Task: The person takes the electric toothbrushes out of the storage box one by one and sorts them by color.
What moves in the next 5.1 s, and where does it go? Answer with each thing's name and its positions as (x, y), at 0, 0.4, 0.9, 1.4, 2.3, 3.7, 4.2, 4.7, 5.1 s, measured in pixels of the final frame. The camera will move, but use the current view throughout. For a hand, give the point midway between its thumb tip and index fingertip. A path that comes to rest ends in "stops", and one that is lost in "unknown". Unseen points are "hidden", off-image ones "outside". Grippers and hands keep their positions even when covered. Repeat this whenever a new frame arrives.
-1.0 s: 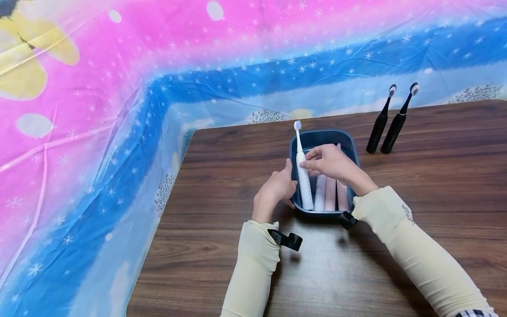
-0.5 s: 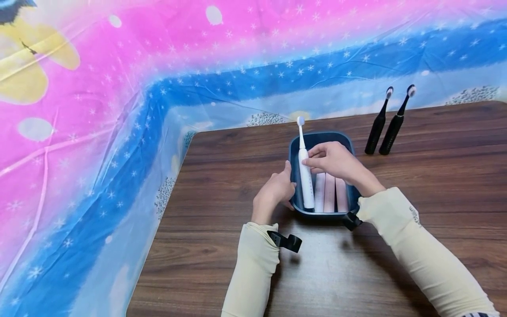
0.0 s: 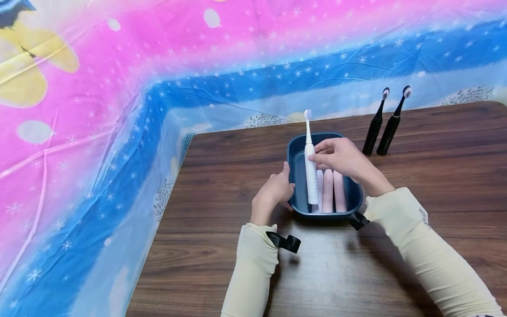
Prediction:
white electric toothbrush: (311, 161) (318, 157) (328, 151) (341, 142) (371, 130) (379, 137) (377, 140) (375, 144) (376, 145)
right hand: (303, 156) (311, 151) (320, 145) (333, 138) (361, 128) (369, 136) (368, 140) (367, 145) (368, 146)

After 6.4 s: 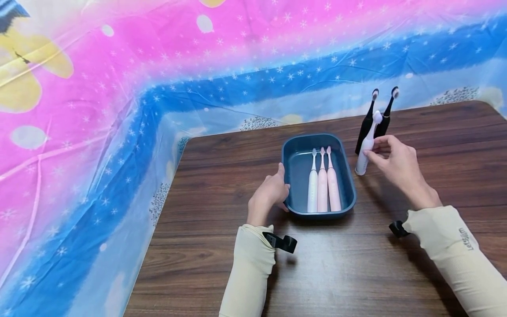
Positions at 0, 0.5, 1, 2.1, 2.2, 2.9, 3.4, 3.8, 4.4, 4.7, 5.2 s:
white electric toothbrush with gold ring: (313, 182) (313, 182) (313, 182) (313, 182) (313, 182) (313, 182) (309, 181) (302, 182) (297, 182) (297, 181) (294, 179)
right hand: (359, 147) (365, 149) (363, 154) (329, 168) (325, 170) (309, 174) (301, 178) (297, 178) (292, 178) (291, 176) (287, 176)

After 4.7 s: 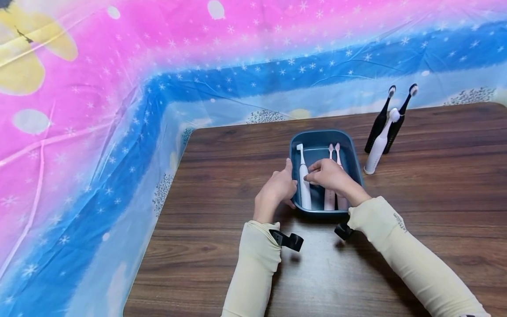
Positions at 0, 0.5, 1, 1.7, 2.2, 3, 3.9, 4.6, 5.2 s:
white electric toothbrush with gold ring: (304, 178) (302, 176) (302, 175) (309, 168) (312, 164) (321, 159) (342, 157) (361, 154) (383, 151)
right hand: (299, 173) (295, 173) (295, 173) (302, 164) (306, 161) (315, 158) (333, 157) (351, 156) (374, 154)

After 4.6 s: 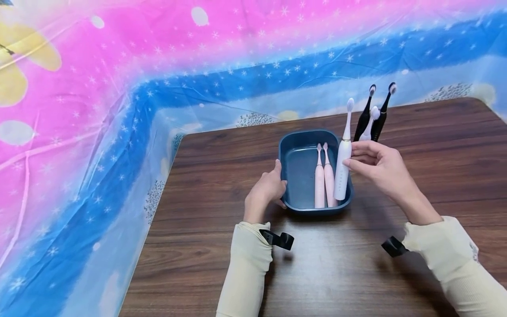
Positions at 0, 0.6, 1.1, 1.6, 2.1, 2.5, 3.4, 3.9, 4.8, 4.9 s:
white electric toothbrush with gold ring: (345, 153) (365, 149) (377, 147) (385, 145) (386, 142) (388, 139) (387, 138) (384, 141) stops
right hand: (336, 155) (357, 153) (367, 151) (374, 149) (374, 147) (376, 143) (375, 141) (374, 144) stops

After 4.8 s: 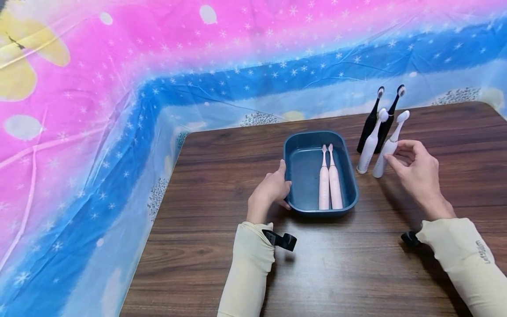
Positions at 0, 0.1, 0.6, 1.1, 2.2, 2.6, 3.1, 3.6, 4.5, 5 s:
pink electric toothbrush: (324, 179) (324, 179) (324, 179) (324, 179) (324, 179) (324, 179) (324, 179) (323, 178) (309, 180) (299, 181)
right hand: (379, 151) (380, 150) (382, 151) (386, 151) (347, 156) (333, 161) (321, 168) (314, 175) (302, 178) (294, 180)

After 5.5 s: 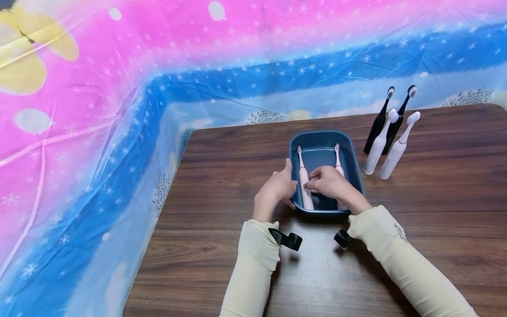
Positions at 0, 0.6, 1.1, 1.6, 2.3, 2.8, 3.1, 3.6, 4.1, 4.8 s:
pink electric toothbrush: (304, 180) (303, 180) (304, 179) (306, 175) (312, 165) (317, 160) (320, 159) (325, 155) (333, 154) (348, 150)
right hand: (299, 181) (298, 182) (297, 181) (299, 177) (306, 170) (311, 166) (314, 165) (318, 163) (325, 161) (337, 159)

